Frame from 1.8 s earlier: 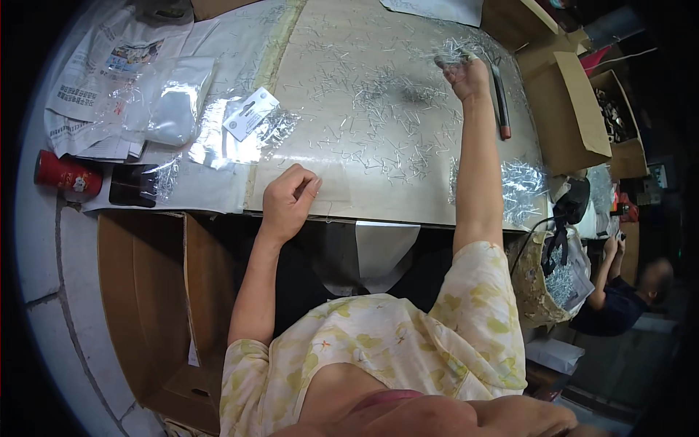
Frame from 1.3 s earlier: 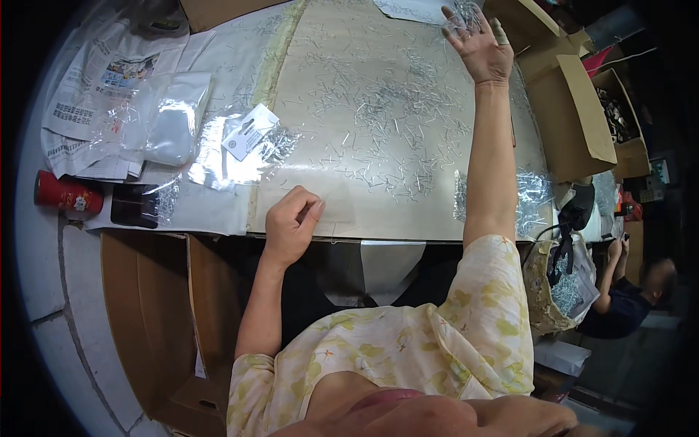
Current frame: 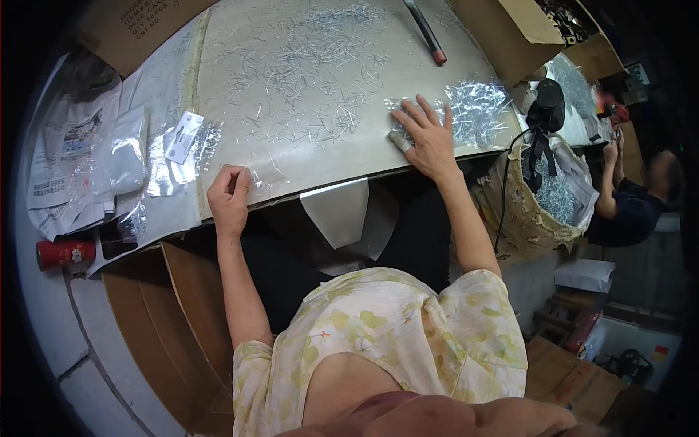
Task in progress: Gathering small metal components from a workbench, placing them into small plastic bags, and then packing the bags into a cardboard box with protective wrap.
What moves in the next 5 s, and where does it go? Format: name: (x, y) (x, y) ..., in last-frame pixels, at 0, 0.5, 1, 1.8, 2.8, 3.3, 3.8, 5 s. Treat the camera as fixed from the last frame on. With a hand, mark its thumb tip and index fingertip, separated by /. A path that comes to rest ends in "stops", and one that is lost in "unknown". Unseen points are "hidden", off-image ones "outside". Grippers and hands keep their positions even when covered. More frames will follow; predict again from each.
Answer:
small clear plastic bag: (265, 177) (266, 176) (276, 205) (350, 261) (347, 261) (343, 253) (339, 246) (347, 257)
left hand: (246, 169)/(247, 179) (246, 168)/(246, 176) (263, 187)/(264, 194) (338, 254)/(338, 253) (344, 253)/(338, 244) (338, 241)/(332, 226) (327, 235)/(327, 226) (298, 224)/(329, 237)
right hand: (398, 134)/(395, 113) (385, 101)/(394, 76) (330, 116)/(331, 97) (349, 250)/(343, 240) (331, 75)/(328, 62) (352, 83)/(353, 80) (301, 127)/(306, 97) (339, 185)/(332, 161)

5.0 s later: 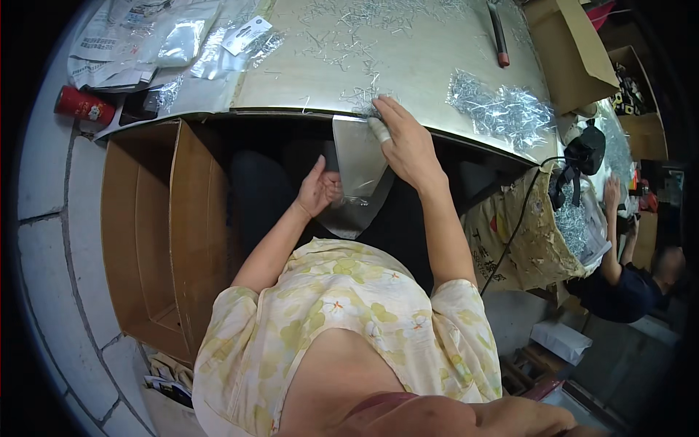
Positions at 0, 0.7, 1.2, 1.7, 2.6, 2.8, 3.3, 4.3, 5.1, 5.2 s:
small clear plastic bag: (354, 204) (356, 201) (354, 202) (368, 201) (353, 196) (357, 193) (350, 221) (332, 160) (322, 156) (324, 157)
left hand: (319, 155)/(345, 177) (324, 156)/(365, 173) (357, 212)/(360, 196) (368, 209)/(376, 188) (359, 204)/(362, 188) (357, 201)/(363, 187) (349, 206)/(350, 209) (321, 169)/(329, 152) (322, 163)/(331, 148) (323, 162)/(332, 149)
right hand: (377, 120)/(379, 97) (406, 168)/(394, 149) (375, 212)/(350, 198) (378, 83)/(373, 61) (366, 191)/(360, 177) (358, 199)/(353, 188) (350, 198)/(349, 188) (344, 177)/(351, 162) (344, 184)/(337, 156) (344, 181)/(338, 150)

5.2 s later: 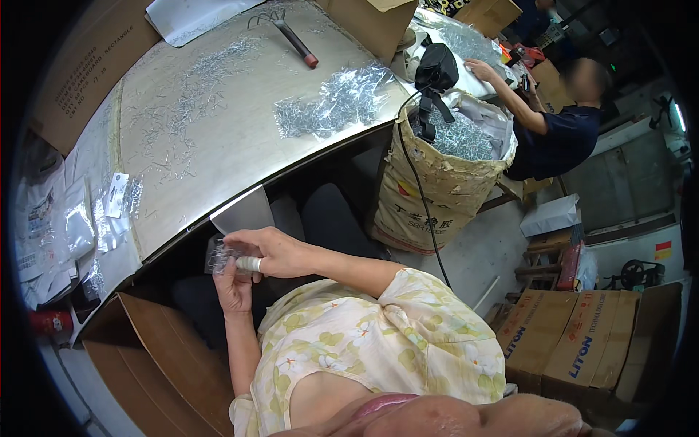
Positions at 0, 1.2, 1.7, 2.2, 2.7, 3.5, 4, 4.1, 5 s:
small clear plastic bag: (223, 257) (220, 266) (255, 163) (285, 119) stops
small clear plastic bag: hidden hidden hidden hidden hidden (144, 238) (158, 232) (187, 228) (276, 257)
left hand: (228, 259)/(228, 243) (210, 260)/(219, 238) (208, 265)/(224, 247) (232, 219)/(204, 199) (168, 238)/(141, 229) (163, 247)/(149, 236) (152, 239)/(155, 243) (175, 232)/(174, 230) (262, 255)/(252, 245)
right hand: (244, 265)/(227, 245) (231, 257)/(228, 246) (271, 149)/(270, 145) (290, 129)/(275, 101) (186, 146)/(178, 128) (204, 130)/(204, 108) (209, 157)/(203, 138) (213, 187)/(205, 169) (264, 170)/(262, 167)

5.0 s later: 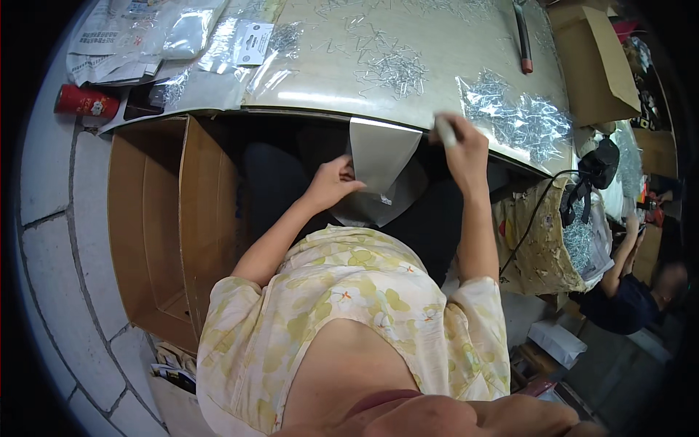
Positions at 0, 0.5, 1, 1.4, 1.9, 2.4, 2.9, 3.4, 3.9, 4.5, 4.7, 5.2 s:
small clear plastic bag: (371, 194) (366, 191) (369, 193) (376, 199) (368, 199) (364, 202) (367, 202) (369, 165) (350, 175) (351, 177) (347, 174) (353, 173)
left hand: (361, 183)/(359, 167) (333, 155)/(359, 174) (338, 155)/(375, 178) (367, 201)/(381, 186) (374, 207)/(376, 190) (374, 209)/(375, 194) (362, 176)/(377, 183) (352, 158)/(360, 148) (339, 148)/(353, 144) (338, 151)/(363, 151) stops
right hand: (434, 123)/(432, 117) (380, 101)/(386, 76) (396, 142)/(389, 118) (399, 187)/(389, 168) (380, 199)/(371, 183) (376, 197)/(369, 185) (389, 180)/(387, 167) (389, 165)/(395, 146) (368, 178)/(365, 145) (373, 169)/(374, 142) (386, 160)/(385, 138) (379, 165)/(379, 142)

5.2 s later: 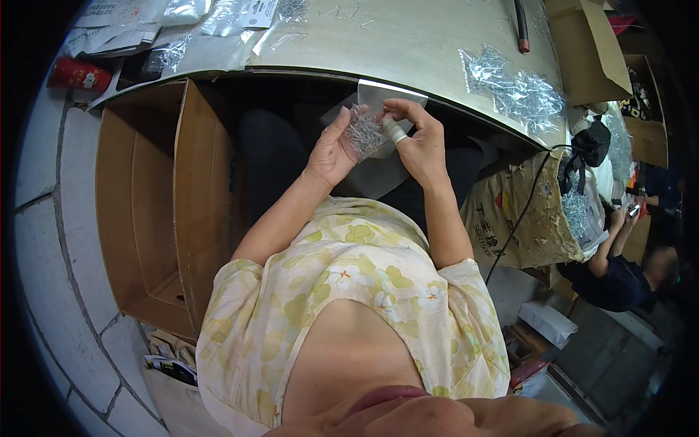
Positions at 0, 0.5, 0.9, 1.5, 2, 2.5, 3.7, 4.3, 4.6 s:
small clear plastic bag: (362, 130) (356, 126) (359, 132) (482, 74) (464, 70) stops
small clear plastic bag: (276, 43) (276, 43) (276, 43) (276, 43) (293, 50) (292, 58) (372, 160) (370, 167) (366, 165)
left hand: (344, 110)/(366, 108) (352, 117)/(370, 111) (349, 114)/(376, 111) (320, 113)/(340, 111) (296, 83)/(289, 64) (284, 63)/(281, 66) (368, 148)/(367, 135) (358, 137)/(374, 139) (331, 124)/(362, 142)
right hand: (385, 125)/(386, 102) (401, 99)/(395, 88) (377, 126)/(381, 123) (490, 77)/(499, 70) outside (375, 27)/(373, 7) outside (379, 54)/(392, 27) (380, 64)/(391, 37)

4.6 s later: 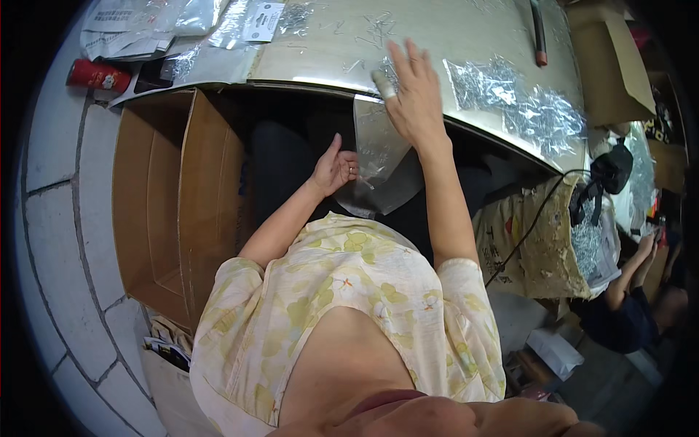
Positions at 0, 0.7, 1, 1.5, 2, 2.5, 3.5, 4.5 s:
small clear plastic bag: (369, 180) (373, 185) (368, 182) (377, 184) (374, 184) (366, 182) (376, 158) (457, 84)
left hand: (337, 137)/(366, 157) (344, 144)/(384, 162) (376, 188)/(379, 178) (377, 190)/(382, 178) (366, 194)/(382, 176) (374, 190)/(380, 182) (369, 160)/(375, 143) (331, 153)/(344, 151)
right hand: (379, 78)/(390, 50) (415, 167)/(404, 150) (381, 180)/(367, 163) (344, 37)/(340, 18) (409, 147)/(381, 120) (379, 179)/(370, 165) (381, 143)/(382, 140) (492, 122)/(496, 120)

